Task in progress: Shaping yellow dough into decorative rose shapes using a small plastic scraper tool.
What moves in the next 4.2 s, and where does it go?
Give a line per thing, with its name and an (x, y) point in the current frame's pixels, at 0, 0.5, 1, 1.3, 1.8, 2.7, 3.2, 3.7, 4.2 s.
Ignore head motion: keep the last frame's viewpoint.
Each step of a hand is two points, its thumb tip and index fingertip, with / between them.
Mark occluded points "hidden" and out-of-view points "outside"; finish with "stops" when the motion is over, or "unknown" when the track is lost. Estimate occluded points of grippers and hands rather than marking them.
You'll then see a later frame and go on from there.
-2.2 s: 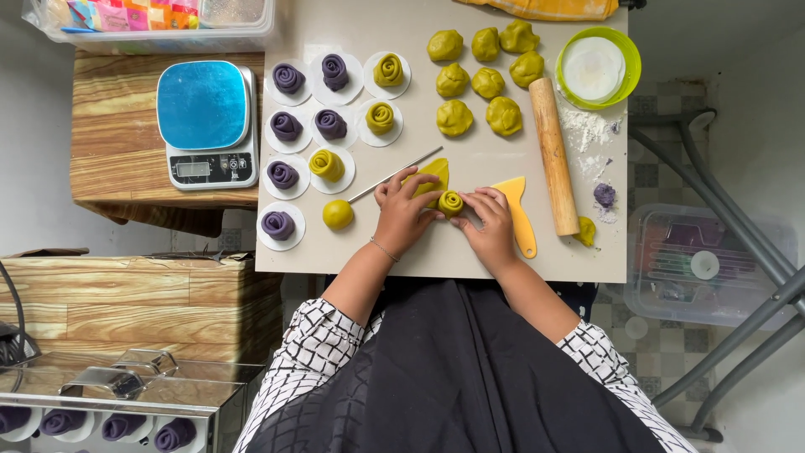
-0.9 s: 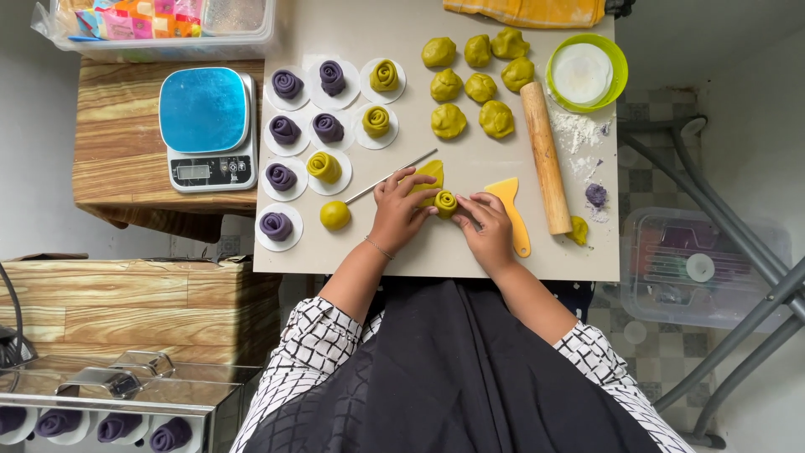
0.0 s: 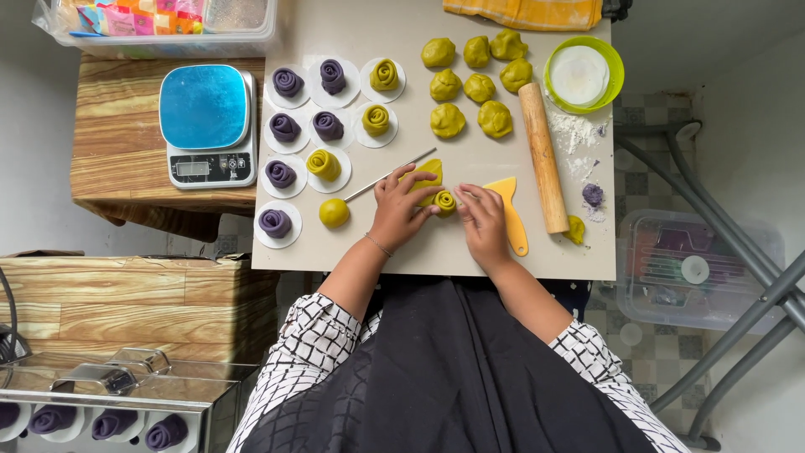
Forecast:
yellow plastic scraper: (511, 213) (508, 206) (510, 207) (507, 206) (505, 207) (505, 209) (508, 199) (488, 138) (461, 128)
thin metal rod: (390, 175) (390, 175) (393, 173) (403, 168) (434, 156) (444, 147) (444, 142) (434, 145) (434, 145)
left hand: (441, 207)/(441, 190) (417, 233)/(414, 204) (420, 209)/(399, 179) (424, 193)/(405, 170) (442, 180)/(437, 154) (437, 175)/(421, 148) (432, 179)/(419, 151) (422, 214)/(416, 187) (429, 216)/(423, 187)
right hand: (462, 205)/(455, 188) (506, 234)/(519, 223) (518, 228)/(520, 225) (518, 226)/(518, 223) (517, 227)/(517, 222) (516, 228)/(515, 225) (518, 216)/(526, 207) (501, 120)/(507, 123) (468, 104)/(474, 104)

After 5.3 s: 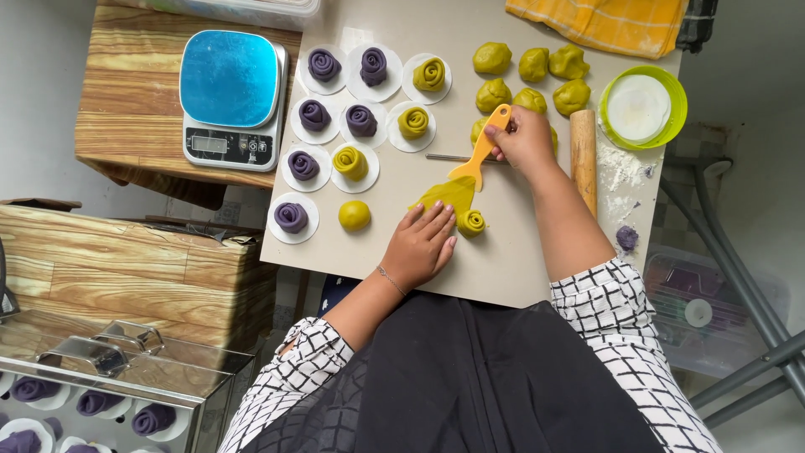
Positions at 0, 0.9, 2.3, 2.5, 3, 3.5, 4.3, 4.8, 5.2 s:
yellow plastic scraper: (482, 148) (479, 154) (448, 156) (444, 156) (428, 167) (437, 151) (430, 172) (429, 166) (424, 168)
right hand: (488, 128)/(495, 124) (483, 137)/(490, 134) (448, 142)/(452, 137) (444, 143)/(448, 140) (426, 153)/(431, 149) (433, 138)/(438, 136) (424, 167)/(426, 162) (423, 157)/(425, 153) (420, 158)/(422, 156)

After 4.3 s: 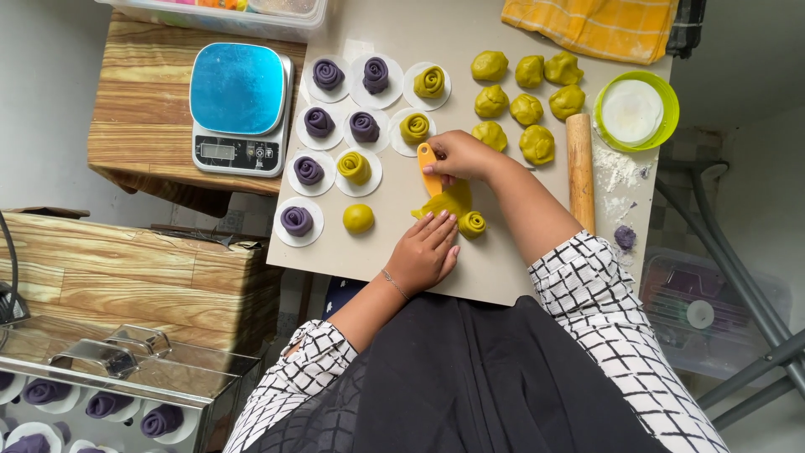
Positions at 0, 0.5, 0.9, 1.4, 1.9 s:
yellow plastic scraper: (430, 175) (429, 169) (425, 171) (432, 160) (435, 158)
left hand: (459, 247)/(460, 226) (459, 248)/(460, 227) (459, 248)/(459, 227) (459, 247)/(459, 227) (440, 230)/(438, 214)
right hand: (425, 171)/(427, 166) (424, 161)/(426, 157) (421, 162)/(422, 160) (432, 143)/(431, 140) (435, 142)/(435, 140)

